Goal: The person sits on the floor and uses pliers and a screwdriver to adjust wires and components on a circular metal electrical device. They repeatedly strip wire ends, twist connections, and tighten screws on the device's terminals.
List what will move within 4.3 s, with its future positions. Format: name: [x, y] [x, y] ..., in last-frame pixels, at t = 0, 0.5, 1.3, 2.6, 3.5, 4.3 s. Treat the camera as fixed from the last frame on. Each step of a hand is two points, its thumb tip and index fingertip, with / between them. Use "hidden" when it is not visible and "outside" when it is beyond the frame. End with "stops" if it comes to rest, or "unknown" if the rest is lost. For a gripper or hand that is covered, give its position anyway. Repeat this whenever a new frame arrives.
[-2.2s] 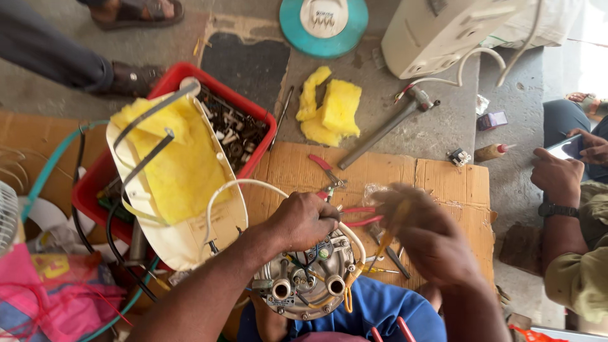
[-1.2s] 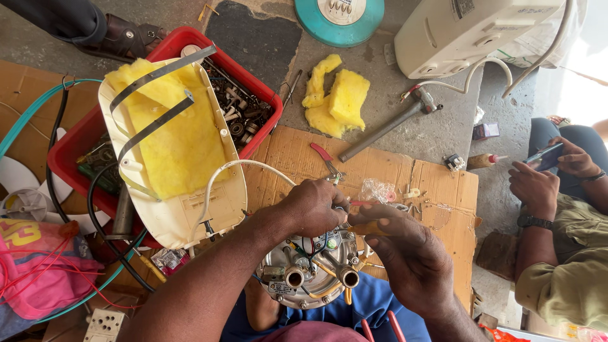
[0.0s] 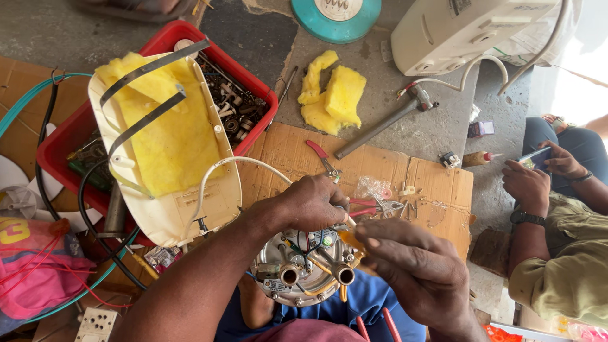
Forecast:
circular metal heater unit: [306, 264] [301, 266] [301, 266] [334, 255] [337, 262] [320, 269]
yellow-handled screwdriver: [351, 238] [359, 241] [365, 231] hidden hidden hidden
white power cord: [237, 159] [244, 160] [269, 158] [303, 155] [306, 157] [293, 164]
left hand: [339, 219]/[343, 217] [341, 225]/[337, 218] [338, 220]/[330, 216] [343, 220]/[345, 198] [335, 235]/[333, 215] [339, 225]/[336, 212]
right hand: [363, 269]/[363, 243] [366, 268]/[361, 252] [381, 253]/[376, 239] [349, 227]/[348, 214] [338, 235]/[341, 224] [327, 232]/[341, 218]

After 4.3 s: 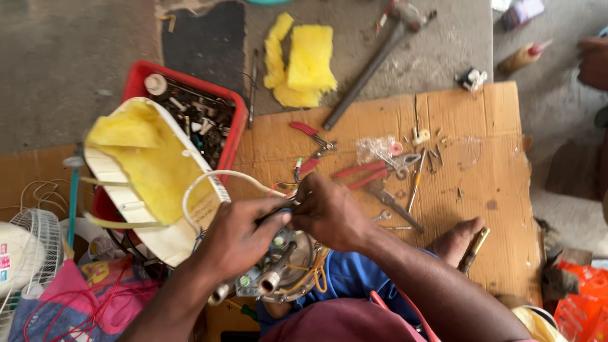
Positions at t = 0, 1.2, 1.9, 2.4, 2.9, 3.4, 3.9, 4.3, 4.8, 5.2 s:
circular metal heater unit: [280, 264] [281, 257] [283, 258] [285, 257] [286, 255] [283, 258] [292, 251] [280, 266] [281, 254] [281, 250]
yellow-handled screwdriver: hidden [289, 222] [255, 245] [236, 260] [239, 256] [250, 249] [253, 256] [246, 259] [248, 252] hidden
left hand: [285, 217]/[288, 201] [307, 212]/[316, 197] [309, 215]/[317, 198] [307, 215]/[318, 196] [308, 212]/[317, 193] [305, 210]/[315, 199] [312, 202]/[323, 184] [302, 216]/[311, 205] [304, 194]/[307, 182] [268, 228]/[271, 202]
right hand: [288, 223]/[303, 203] [295, 237]/[283, 201] [278, 257]/[246, 233] [262, 266]/[220, 254] [263, 265]/[229, 251] [267, 256]/[249, 244] [272, 261]/[246, 249] [265, 266]/[244, 258] [258, 254]/[247, 245] [337, 204]/[338, 172]

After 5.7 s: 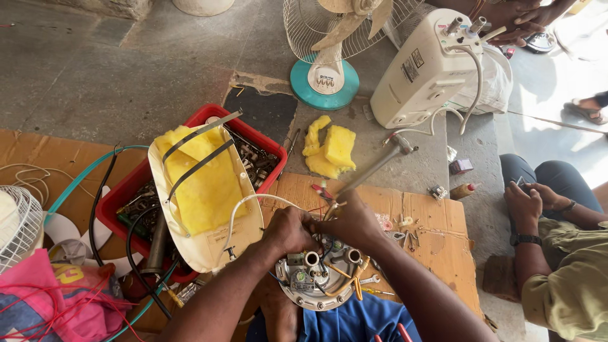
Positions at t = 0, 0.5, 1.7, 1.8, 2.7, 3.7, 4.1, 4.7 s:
yellow-handled screwdriver: hidden hidden hidden hidden [423, 276] [437, 273] [385, 291] [365, 272]
left hand: [319, 249]/[312, 236] [320, 239]/[320, 232] [272, 229]/[263, 213] [269, 226]/[263, 218] [248, 250]/[243, 230] [221, 259]/[219, 257] [221, 249]/[212, 241] [313, 237]/[321, 254]
right hand: [314, 222]/[338, 202] [334, 212]/[344, 195] [318, 188]/[324, 174] [337, 187]/[342, 176] [415, 278]/[407, 260] [424, 277]/[416, 269] [363, 294]/[360, 286] [344, 278]/[338, 262]

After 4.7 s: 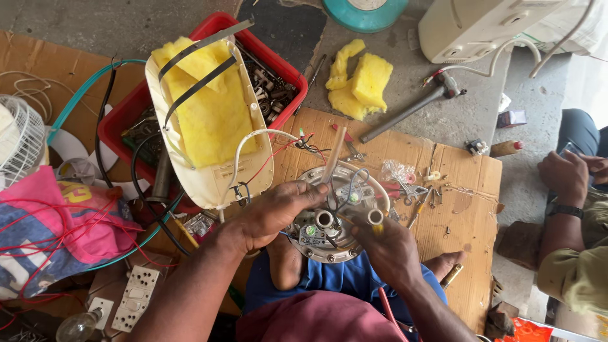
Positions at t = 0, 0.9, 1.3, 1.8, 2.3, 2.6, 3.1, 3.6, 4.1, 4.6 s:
yellow-handled screwdriver: [377, 226] [371, 223] [381, 221] [363, 228] [373, 165] [373, 166] [362, 160] [418, 190] [360, 231] [369, 234]
left hand: [325, 186]/[331, 204] [320, 202]/[337, 208] [316, 207]/[332, 210] [310, 197]/[329, 208] [322, 198]/[341, 196] [326, 190]/[344, 193] [345, 190]/[356, 193] [355, 191]/[329, 177] [320, 218]/[317, 184] [312, 210]/[309, 186]
right hand: [354, 230]/[349, 213] [352, 226]/[350, 230] [350, 225]/[351, 227] [344, 229]/[341, 229] [355, 180]/[348, 160] [354, 184]/[350, 174] [343, 183]/[343, 175] [387, 193]/[383, 188] [346, 227]/[349, 217] [349, 232]/[349, 220]

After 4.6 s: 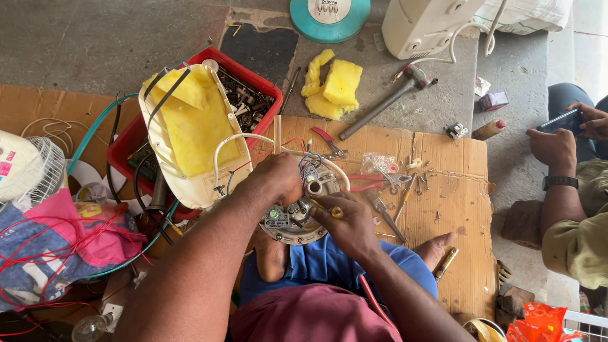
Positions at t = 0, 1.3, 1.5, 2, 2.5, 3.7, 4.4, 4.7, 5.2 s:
circular metal heater unit: [300, 201] [289, 192] [289, 192] [289, 192] [289, 192] [289, 192] [291, 197] stops
yellow-handled screwdriver: [336, 212] [364, 220] [364, 221] [342, 231] [353, 226] [344, 226] [326, 225] [324, 223] [323, 216]
left hand: [282, 196]/[281, 176] [300, 219]/[305, 217] [302, 216]/[304, 209] [308, 208]/[311, 203] [310, 212]/[315, 197] [293, 210]/[298, 200] [287, 222]/[279, 204] [289, 205]/[279, 208] [290, 205]/[275, 207]
right hand: [315, 211]/[318, 202] [334, 225]/[329, 219] [337, 222]/[333, 213] [316, 230]/[319, 213] [326, 226]/[325, 216] [321, 222]/[324, 215] [309, 222]/[316, 220] [308, 221]/[322, 225] [304, 219]/[318, 221]

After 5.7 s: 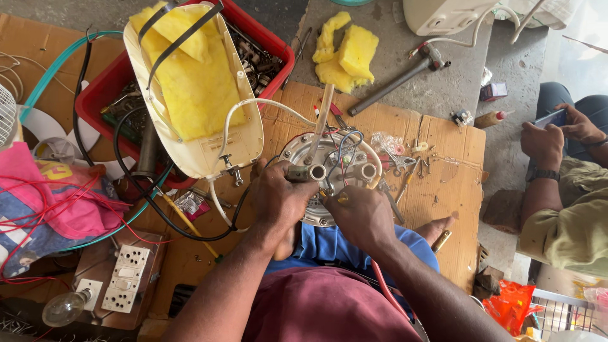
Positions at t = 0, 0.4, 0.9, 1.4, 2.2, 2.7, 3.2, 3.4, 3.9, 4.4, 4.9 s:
yellow-handled screwdriver: [342, 199] [333, 226] [401, 223] [424, 210] [460, 191] [365, 205] [350, 202] [344, 202] [344, 203] [346, 201] [345, 197]
left hand: [316, 182]/[301, 174] [303, 185]/[293, 183] [295, 189]/[285, 190] [293, 200]/[283, 201] [336, 206]/[311, 173] [333, 204]/[307, 176] [331, 205]/[307, 179] [333, 201]/[307, 179] [330, 208]/[305, 179] [323, 211]/[307, 179] [321, 211]/[305, 178]
right hand: [325, 199]/[339, 204] [327, 215]/[326, 204] [376, 215]/[374, 204] [417, 173]/[414, 169] [429, 186]/[426, 175] [344, 194]/[335, 183] [333, 191]/[330, 180] [330, 193]/[325, 181] stops

